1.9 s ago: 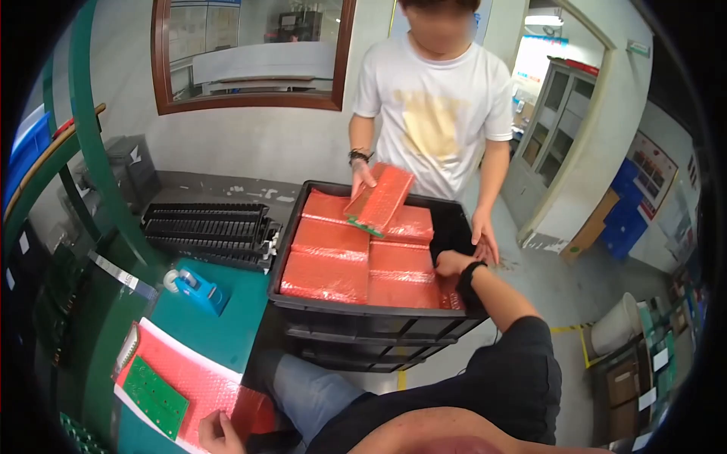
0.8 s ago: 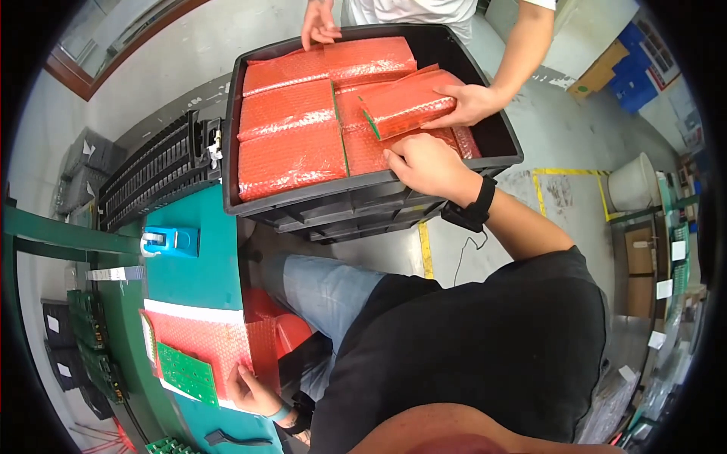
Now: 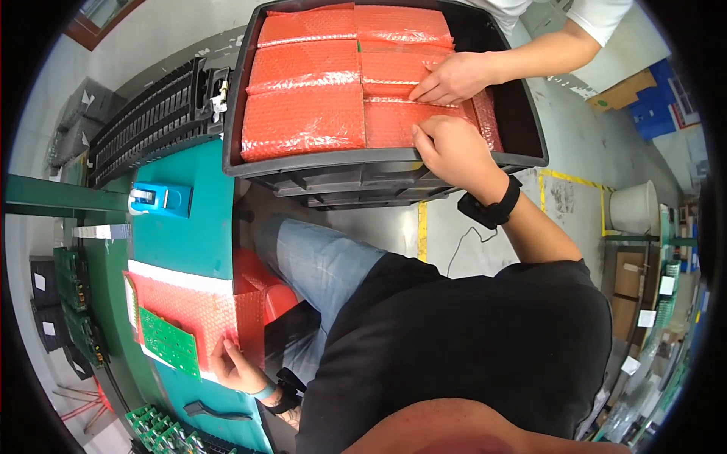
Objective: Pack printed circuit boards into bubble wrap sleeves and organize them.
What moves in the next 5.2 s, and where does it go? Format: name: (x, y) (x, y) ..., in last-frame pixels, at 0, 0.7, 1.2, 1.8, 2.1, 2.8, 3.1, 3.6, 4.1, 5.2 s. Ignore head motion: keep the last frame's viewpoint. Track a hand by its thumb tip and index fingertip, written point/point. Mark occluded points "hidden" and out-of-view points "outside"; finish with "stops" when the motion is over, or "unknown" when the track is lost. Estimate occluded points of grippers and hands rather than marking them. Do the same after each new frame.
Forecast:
green printed circuit board: (169, 343) (169, 343) (169, 343) (169, 343) (169, 343) (169, 343) (169, 343) (169, 343) (169, 343) (142, 363)
white and green utility knife: (131, 304) (131, 304) (131, 304) (131, 304) (131, 304) (131, 304) (140, 306) (133, 270) (168, 235) hidden
left hand: (225, 341)/(221, 337) (228, 342)/(224, 338) (237, 358)/(235, 355) (249, 360)/(244, 360) (254, 349)/(245, 349) (261, 359)/(243, 354) (237, 360)/(219, 360) (234, 354)/(215, 353) (235, 353)/(217, 351) (248, 359)/(228, 356)
right hand: (416, 132)/(429, 144) (417, 130)/(431, 142) (382, 143)/(388, 143) (261, 368)/(261, 363) (247, 314)/(248, 308) (159, 311)/(161, 294) (143, 294)/(135, 287) (145, 265)/(135, 251) (190, 229)/(169, 213) (132, 342)/(127, 340)

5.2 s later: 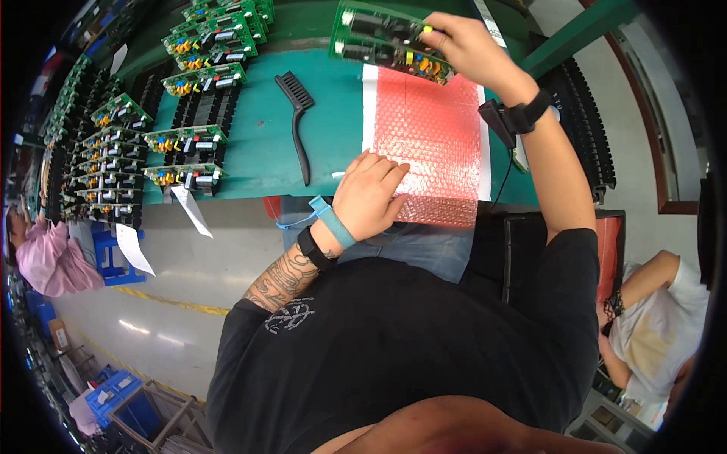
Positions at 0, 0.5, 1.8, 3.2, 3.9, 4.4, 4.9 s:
green printed circuit board: (392, 41) (449, 101) (399, 126) (368, 159) (366, 128) stops
pink bubble wrap sleeve: (425, 148) (422, 172) (423, 196) stops
left hand: (400, 196)/(404, 172) (393, 188)/(397, 155) (412, 191)/(406, 157) (321, 125)/(364, 122) (327, 104)/(360, 101) unknown
right hand: (427, 43)/(422, 33) (463, 71)/(458, 71) (456, 139)/(444, 123) (421, 182)/(431, 155) (418, 166)/(429, 152) (421, 168)/(432, 154) (424, 170)/(434, 155)

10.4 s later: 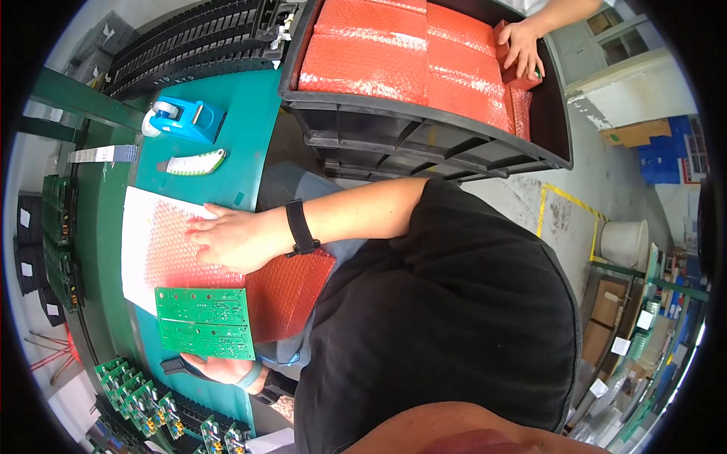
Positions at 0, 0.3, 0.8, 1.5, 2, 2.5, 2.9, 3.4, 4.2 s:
green printed circuit board: (201, 319) (202, 320) (212, 316) (214, 325) (221, 327) (207, 349) (218, 335) (223, 336) (211, 322)
right hand: (225, 270)/(212, 259) (224, 267)/(208, 255) (210, 272)/(196, 266) (213, 283)/(203, 274) (207, 285)/(190, 274) (201, 299)/(173, 285) (206, 274)/(179, 259) (210, 302)/(173, 283) (207, 266)/(189, 243)

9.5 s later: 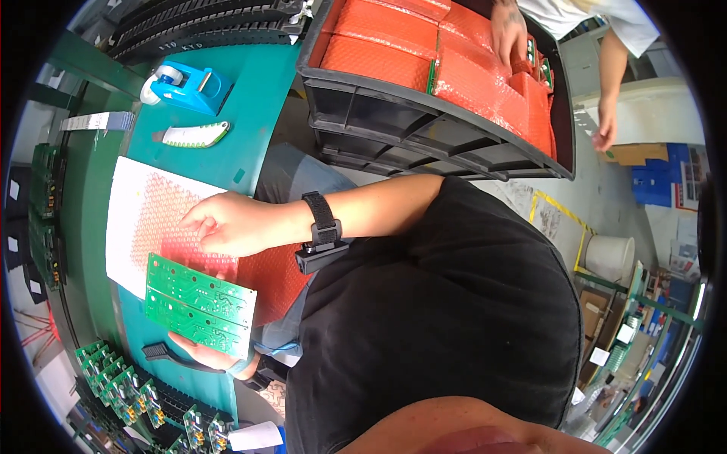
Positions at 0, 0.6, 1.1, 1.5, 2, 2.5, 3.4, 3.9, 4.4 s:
green printed circuit board: hidden hidden (199, 303) (199, 304) (198, 305) (204, 302) (204, 304) (209, 311) (211, 328)
right hand: (202, 246)/(185, 227) (201, 252)/(184, 234) (201, 250)/(185, 231) (202, 253)/(182, 236) (201, 257)/(182, 238) (204, 259)/(185, 241) (199, 230)/(188, 222) (204, 239)/(190, 231) (207, 257)/(190, 247)

